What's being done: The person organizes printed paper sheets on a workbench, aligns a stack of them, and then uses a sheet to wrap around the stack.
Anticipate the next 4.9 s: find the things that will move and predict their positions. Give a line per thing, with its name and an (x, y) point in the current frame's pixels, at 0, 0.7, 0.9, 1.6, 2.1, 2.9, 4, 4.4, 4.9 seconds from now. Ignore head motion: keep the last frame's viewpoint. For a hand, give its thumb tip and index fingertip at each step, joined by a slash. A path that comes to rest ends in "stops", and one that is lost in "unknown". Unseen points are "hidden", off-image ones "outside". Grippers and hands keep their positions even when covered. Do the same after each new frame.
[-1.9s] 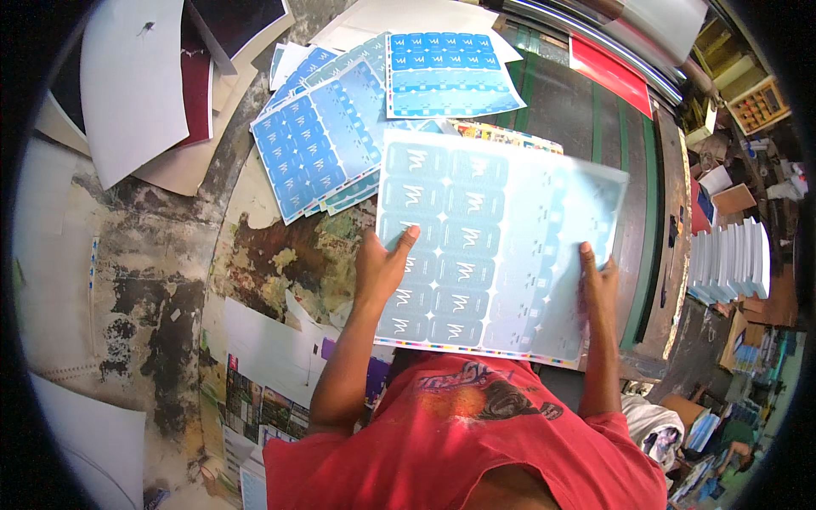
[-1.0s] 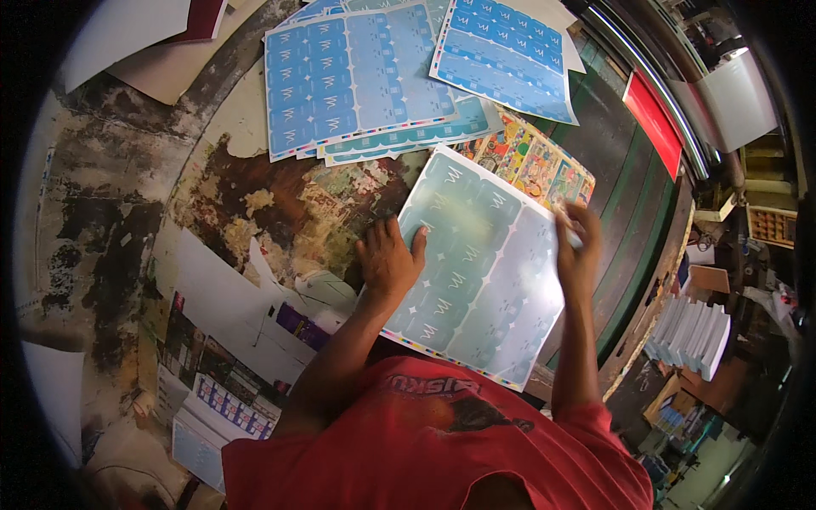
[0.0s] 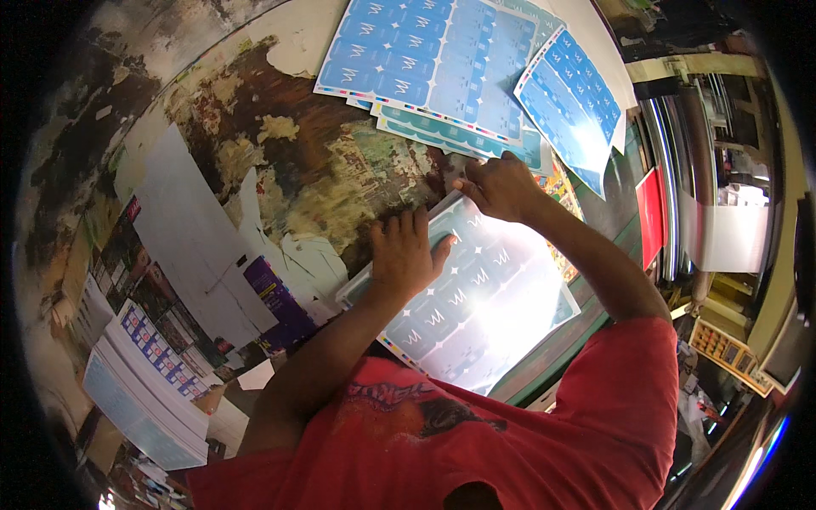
stack of teal printed sheets: (469, 291) (479, 280) (495, 296) (432, 330) stops
stack of teal printed sheets: (138, 414) (138, 414) (138, 414) (138, 414) (138, 414) (143, 399) (167, 427) (136, 380) (147, 307)
left hand: (449, 239)/(417, 209) (444, 237)/(415, 222) (433, 247)/(401, 191) (356, 304)/(366, 259) (160, 408)/(140, 408) (164, 444)/(172, 438) (175, 465)/(173, 445) (144, 448)/(131, 422) (130, 412)/(117, 364)
right hand: (458, 183)/(478, 182) (543, 182)/(538, 173) (579, 295)/(582, 272) (563, 314)/(580, 282) (330, 304)/(314, 284) (105, 315)/(113, 301) (140, 344)/(155, 344) (209, 239)/(199, 229) (350, 143)/(323, 131)

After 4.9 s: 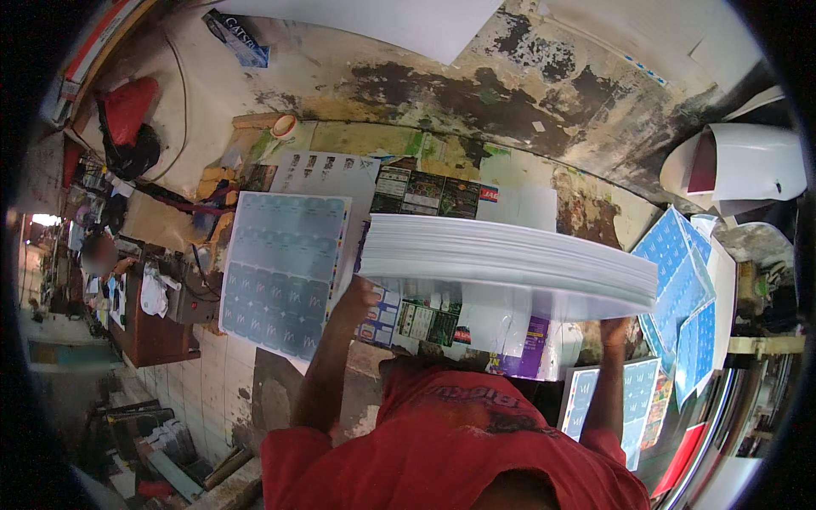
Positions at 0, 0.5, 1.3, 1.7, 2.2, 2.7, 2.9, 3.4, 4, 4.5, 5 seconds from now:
stack of teal printed sheets: (507, 265) (520, 264) (525, 262) (505, 278) (472, 269) (467, 295) (468, 299) (465, 313) (462, 316) (457, 329) (463, 319)
left hand: (352, 282)/(369, 242) (336, 213)/(381, 195) (373, 248)/(370, 211) (404, 324)/(376, 260) (396, 289)/(385, 285) (412, 351)/(420, 346) (400, 356)/(421, 350) (374, 352)/(369, 343) (382, 343)/(377, 336) (357, 353)/(363, 343) (400, 368)/(387, 352)
right hand: (632, 300)/(617, 283) (662, 252)/(631, 242) (641, 286)/(638, 254) (597, 333)/(621, 292) (530, 211)/(541, 204) (476, 198)/(487, 186) (534, 270)/(540, 269) (526, 382)/(534, 380) (531, 377)/(533, 376) (514, 406)/(516, 392) (518, 398)/(518, 391)

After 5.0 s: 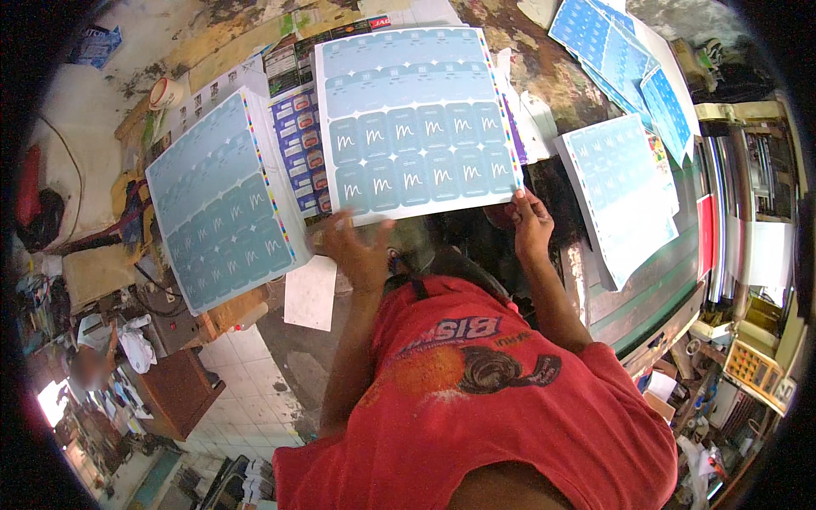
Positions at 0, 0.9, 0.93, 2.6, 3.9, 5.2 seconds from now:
stack of teal printed sheets: (416, 125) (413, 106) (412, 107) (379, 25) (400, 90) (412, 113)
left hand: (380, 217)/(357, 208) (419, 191)/(398, 173) (419, 192)/(398, 176) outside/(240, 15) (374, 112)/(339, 75) (415, 200)/(395, 181)
right hand: (523, 191)/(519, 187) (443, 190)/(451, 166) (442, 192)/(449, 168) unknown

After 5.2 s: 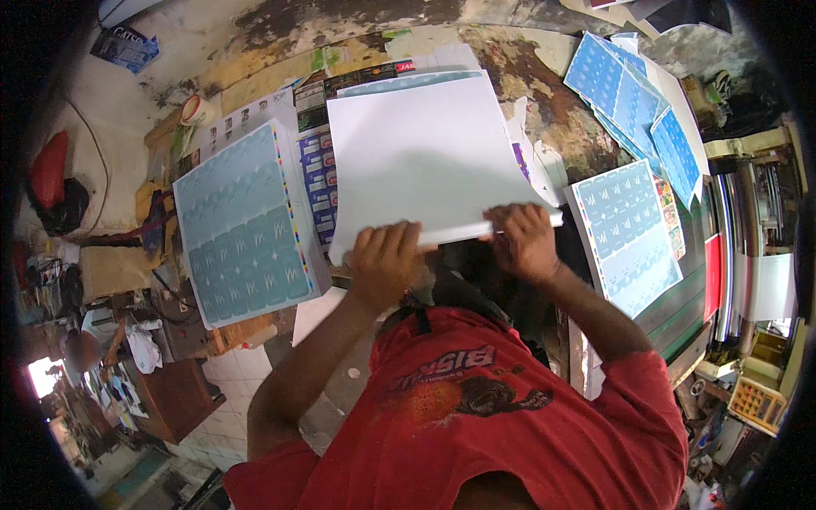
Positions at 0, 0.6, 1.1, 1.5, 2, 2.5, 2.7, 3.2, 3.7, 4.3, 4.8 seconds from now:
stack of teal printed sheets: (431, 163) (416, 144) (416, 155) (413, 128) (408, 126) (418, 146) (419, 145) (415, 134) (415, 161) (397, 178) (432, 145)
left hand: (429, 246)/(412, 227) (414, 186)/(391, 199) (419, 210)/(398, 221) (411, 176)/(389, 192) (373, 50)/(349, 88) (325, 104)/(333, 117) (348, 114)/(341, 119) (363, 142)/(351, 112) (343, 148)/(306, 140) (407, 263)/(396, 263) (322, 198)/(318, 196)
right hand: (489, 235)/(489, 213) (445, 181)/(477, 185) (451, 202)/(477, 200) (444, 168)/(478, 172) (407, 40)/(450, 69) (471, 86)/(466, 94) (461, 88)/(456, 93) (461, 119)/(451, 85) (463, 98)/(468, 97) (430, 88)/(429, 72) (547, 146)/(554, 133)

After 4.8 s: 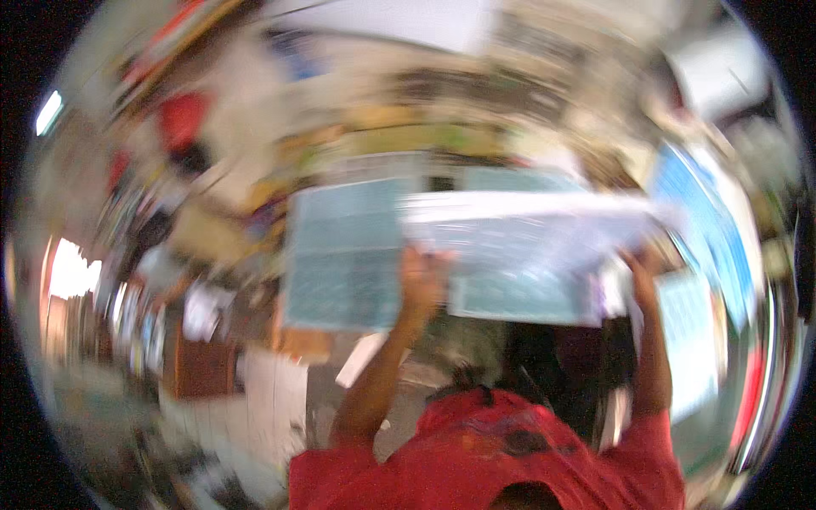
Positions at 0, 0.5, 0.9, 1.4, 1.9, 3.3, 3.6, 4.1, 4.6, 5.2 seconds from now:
stack of teal printed sheets: (535, 232) (574, 230) (679, 338) (677, 347) stops
stack of teal printed sheets: (520, 291) (520, 291) (520, 291) (520, 291) (520, 291) (530, 256) (530, 270) (535, 271) (534, 275) (553, 272)
left hand: (440, 250)/(435, 248) (479, 207)/(452, 196) (679, 274)/(660, 266) (639, 307)/(646, 262) (620, 308)/(643, 281) (450, 304)/(444, 300) (448, 325)/(441, 313) (433, 325)/(434, 317) (457, 324)/(442, 316) (509, 319)/(512, 304)
right hand: (622, 252)/(630, 240) (637, 266)/(634, 267) (690, 396)/(678, 400) (680, 409)/(667, 424) (699, 403)/(711, 387) (599, 309)/(598, 309) (577, 343)/(582, 335) (582, 347)/(584, 338) (585, 340)/(583, 340) (529, 330)/(548, 304)

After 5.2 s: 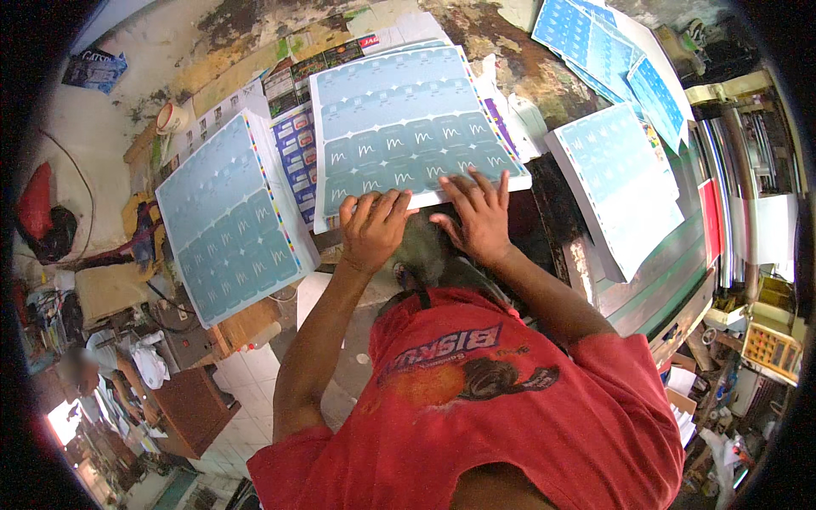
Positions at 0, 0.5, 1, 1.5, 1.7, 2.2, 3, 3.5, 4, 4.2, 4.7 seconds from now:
stack of teal printed sheets: (408, 134) (402, 123) (391, 107) (408, 137) (405, 121) (392, 125) (390, 86) (376, 71) (393, 121) (391, 136) (397, 150)
left hand: (412, 212)/(406, 193) (413, 210)/(391, 202) (409, 200)/(391, 202) (355, 255)/(339, 230) (326, 235)/(319, 214) (273, 73)/(275, 88) (348, 109)/(333, 98) (369, 135)/(336, 107) (355, 140)/(312, 124) (417, 221)/(388, 193) (421, 260)/(400, 236)
right hand: (440, 215)/(450, 178) (436, 209)/(442, 190) (433, 200)/(444, 191) (502, 213)/(507, 182) (520, 183)/(519, 158) (466, 21)/(468, 30) (427, 83)/(423, 67) (431, 116)/(425, 68) (431, 36)/(432, 30) (511, 205)/(389, 192) outside/(481, 507)

